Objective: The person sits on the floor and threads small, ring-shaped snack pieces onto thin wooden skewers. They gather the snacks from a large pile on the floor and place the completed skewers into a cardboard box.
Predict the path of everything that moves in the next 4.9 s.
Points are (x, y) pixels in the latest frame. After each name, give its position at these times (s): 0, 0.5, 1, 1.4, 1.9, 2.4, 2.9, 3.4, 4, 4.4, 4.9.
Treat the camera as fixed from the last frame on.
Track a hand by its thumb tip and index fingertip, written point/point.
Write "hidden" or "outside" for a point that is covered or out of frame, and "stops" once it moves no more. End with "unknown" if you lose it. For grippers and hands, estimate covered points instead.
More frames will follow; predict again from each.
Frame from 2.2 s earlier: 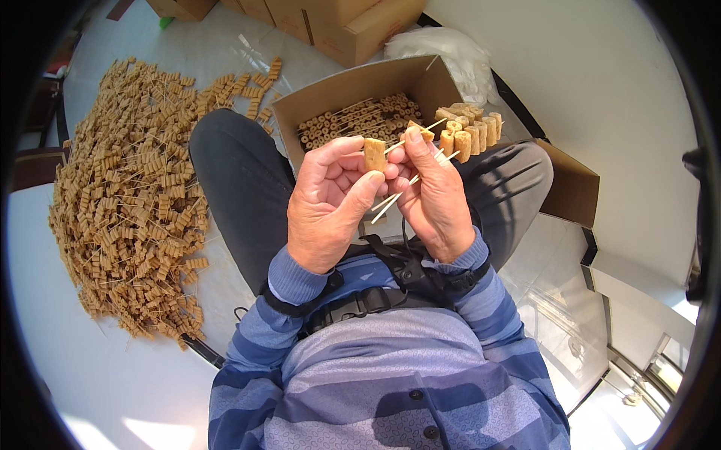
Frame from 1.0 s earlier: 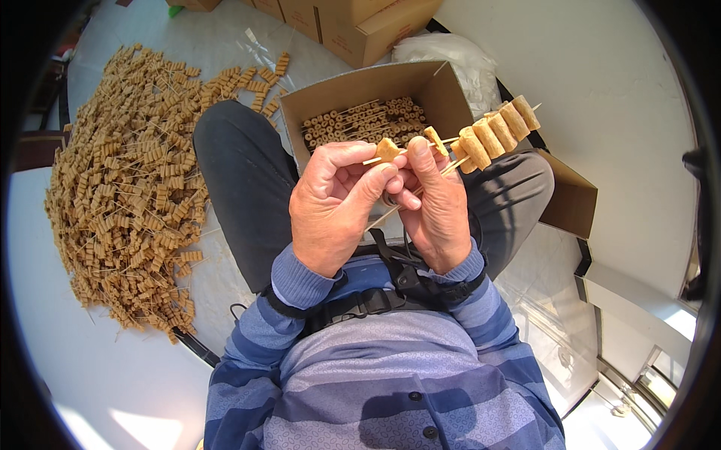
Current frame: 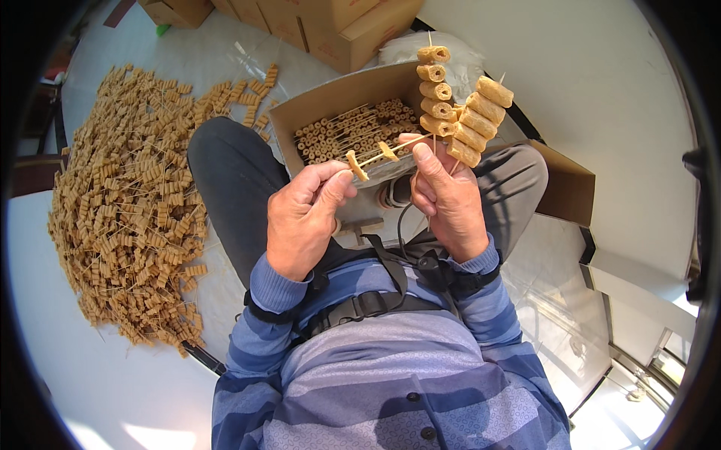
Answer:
pair of skewers with snack rolls: (457, 110) (451, 113) (449, 115) (440, 117) (445, 123) (432, 120) (428, 119) (413, 121) (402, 136) stops
skewer with snack rolls: (446, 127) (445, 123) (447, 120) (439, 126) (447, 128) (430, 130) (423, 132) (413, 138) (407, 147) (407, 130) (401, 120)
flat snack piece: (357, 166) (374, 175) (379, 172) (375, 174) (369, 176) (368, 177) (368, 180) (362, 173) (357, 178) (358, 178) (352, 183)
left hand: (347, 177)/(348, 170) (362, 184)/(371, 177) (377, 200)/(371, 147) (373, 191)/(369, 160) (378, 197)/(377, 178) (375, 196)/(363, 163) (356, 179)/(352, 157) (359, 183)/(360, 172) (352, 186)/(351, 176) (359, 195)/(347, 171) (361, 202)/(338, 154)
right hand: (419, 145)/(402, 140) (406, 150)/(398, 156) (405, 148)/(397, 155) (395, 162)/(387, 168) (393, 166)/(385, 170) (390, 164)/(381, 171) (383, 162)/(380, 170) (378, 165)/(373, 170) (374, 193)/(362, 169) (375, 184)/(368, 178) (369, 191)/(366, 182)

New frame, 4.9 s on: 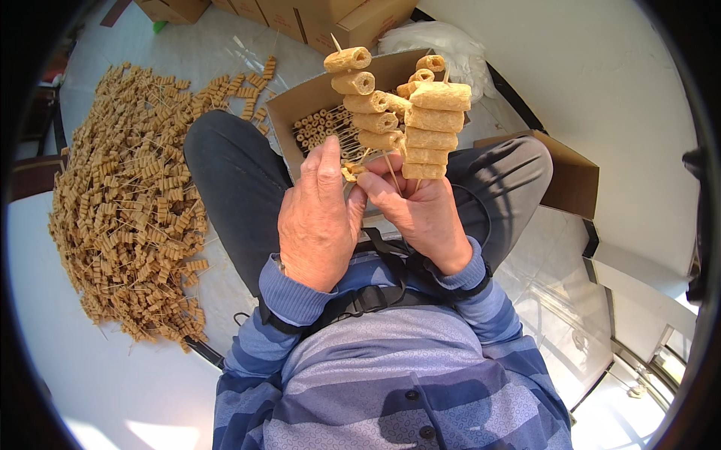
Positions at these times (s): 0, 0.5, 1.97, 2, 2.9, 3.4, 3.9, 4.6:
pair of skewers with snack rolls: (401, 119) (394, 122) (417, 121) (417, 121) (466, 129) (506, 95) (469, 108) (431, 111)
skewer with snack rolls: (400, 108) (391, 129) (413, 142) (413, 142) (412, 122) (437, 153) (398, 169) (390, 171)
flat snack piece: (349, 173) (348, 177) (350, 184) (351, 184) (346, 191) (354, 212) (366, 189) (375, 192)
left hand: (359, 192)/(334, 143) (359, 191)/(351, 175) (362, 197)/(358, 176) (362, 198)/(359, 178) (355, 201)/(359, 188) (360, 222)/(368, 207) (377, 200)/(378, 175) (376, 194)/(379, 179)
right hand: (367, 182)/(364, 171) (363, 177)/(360, 176) (383, 166)/(371, 158) (385, 165)/(373, 155) (434, 157)/(427, 148) (471, 131)/(447, 123) (431, 149)/(417, 147) (412, 147)/(403, 155)

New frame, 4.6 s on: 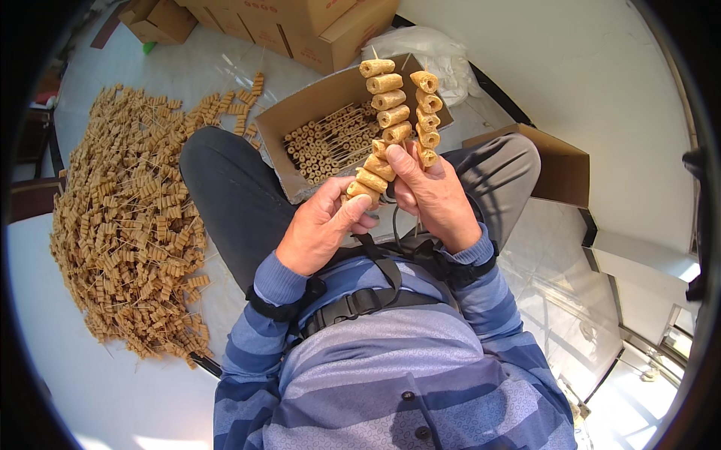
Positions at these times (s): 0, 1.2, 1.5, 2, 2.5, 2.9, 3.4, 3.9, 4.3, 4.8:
pair of skewers with snack rolls: (408, 112) (529, 39) (522, 39) (514, 34) (511, 34) (512, 36) (513, 38) (515, 42) (515, 46) (516, 48)
skewer with snack rolls: (374, 173) (380, 107) (377, 114) (377, 115) hidden hidden hidden hidden hidden hidden
left hand: (362, 196)/(365, 182) (374, 116)/(373, 112) (374, 129)/(376, 122) (373, 139)/(379, 120) (384, 140)/(381, 126) (377, 142)/(380, 128) (363, 144)/(375, 131) (370, 147)/(380, 124) (364, 147)/(379, 122) (371, 144)/(381, 124)
right hand: (392, 148)/(385, 158) (519, 44)/(499, 39) (522, 45)/(501, 38) (506, 34)/(485, 35) (500, 29)/(479, 35) (500, 34)/(478, 39) (499, 35)/(477, 39) (496, 38)/(475, 43) stops

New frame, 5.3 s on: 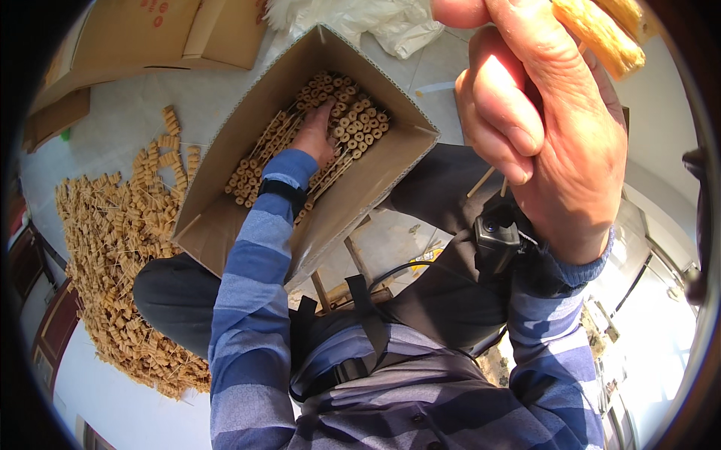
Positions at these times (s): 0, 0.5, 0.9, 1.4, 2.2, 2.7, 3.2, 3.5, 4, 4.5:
pair of skewers with snack rolls: (595, 34) (588, 31) (571, 30) (395, 107) (337, 328) (329, 346) (335, 358) (351, 359) (339, 354) (343, 361)
skewer with snack rolls: hidden (339, 109) (332, 124) (233, 113) (232, 347) (226, 369) (230, 389) (233, 383) (231, 375) (218, 368)
left hand: (329, 137)/(331, 102) (326, 140)/(324, 128) (315, 154)/(308, 153) (280, 179)/(286, 149) (160, 365)/(175, 334) (156, 398)/(159, 360) (170, 426)/(179, 405) (171, 420)/(186, 389) (183, 416)/(197, 371) (220, 413)/(233, 362)
right hand: outside/(453, 14) outside/(439, 14) outside/(428, 3) (358, 180)/(326, 171) (306, 362)/(293, 341) (300, 367)/(286, 355) (304, 376)/(290, 363) (309, 376)/(294, 361) (307, 372)/(291, 364) (307, 376)/(302, 370)

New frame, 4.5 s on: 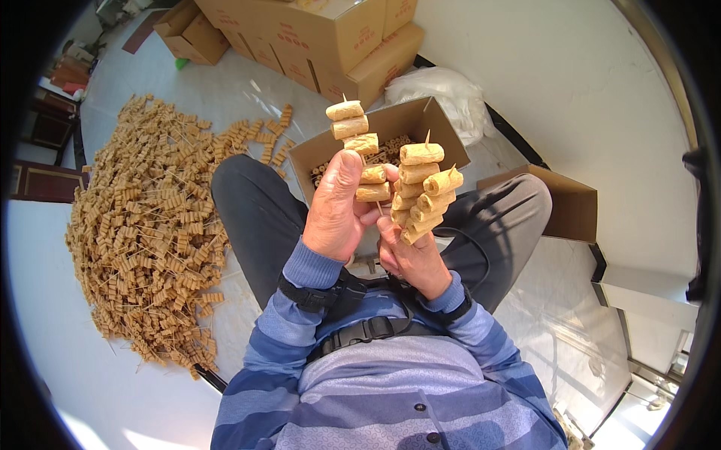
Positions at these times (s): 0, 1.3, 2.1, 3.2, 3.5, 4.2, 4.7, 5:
pair of skewers with snack rolls: (422, 196) (497, 146) (531, 152) (531, 150) (530, 152) stops
skewer with snack rolls: (362, 150) (404, 104) (409, 160) (404, 162) (405, 161) stops
left hand: (355, 154)/(374, 151) (414, 127)/(415, 128) (401, 180)/(396, 171) (389, 179)/(393, 176) (388, 176)/(394, 168) (397, 172)/(400, 162) (400, 174)/(403, 161) (400, 178)/(405, 165)
right hand: (380, 223)/(375, 222) (477, 158)/(454, 166) (502, 157)/(480, 162) (497, 152)/(474, 172) (497, 155)/(476, 175) (487, 156)/(469, 170) stops

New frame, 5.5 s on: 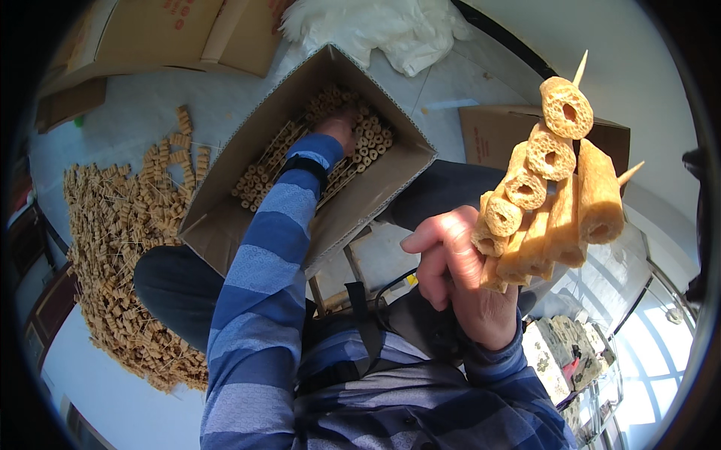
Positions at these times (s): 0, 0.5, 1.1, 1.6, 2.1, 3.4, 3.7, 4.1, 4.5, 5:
pair of skewers with snack rolls: (544, 197) (468, 146) (361, 193) (271, 234) (264, 174) (327, 112) (325, 105) stops
left hand: (353, 137)/(354, 109) (344, 117)/(336, 97) (393, 253)/(342, 156) (296, 270)/(271, 203) (279, 209)/(253, 155) (324, 136)/(317, 108) (334, 125)/(329, 103) (337, 128)/(333, 102) (319, 132)/(329, 108) (319, 123)/(327, 104)
right hand: (453, 217)/(412, 243) (430, 201)/(402, 216) (350, 250)/(349, 271) (304, 300)/(307, 265) (321, 310)/(323, 283) (327, 304)/(331, 284) (324, 311)/(330, 294) stops

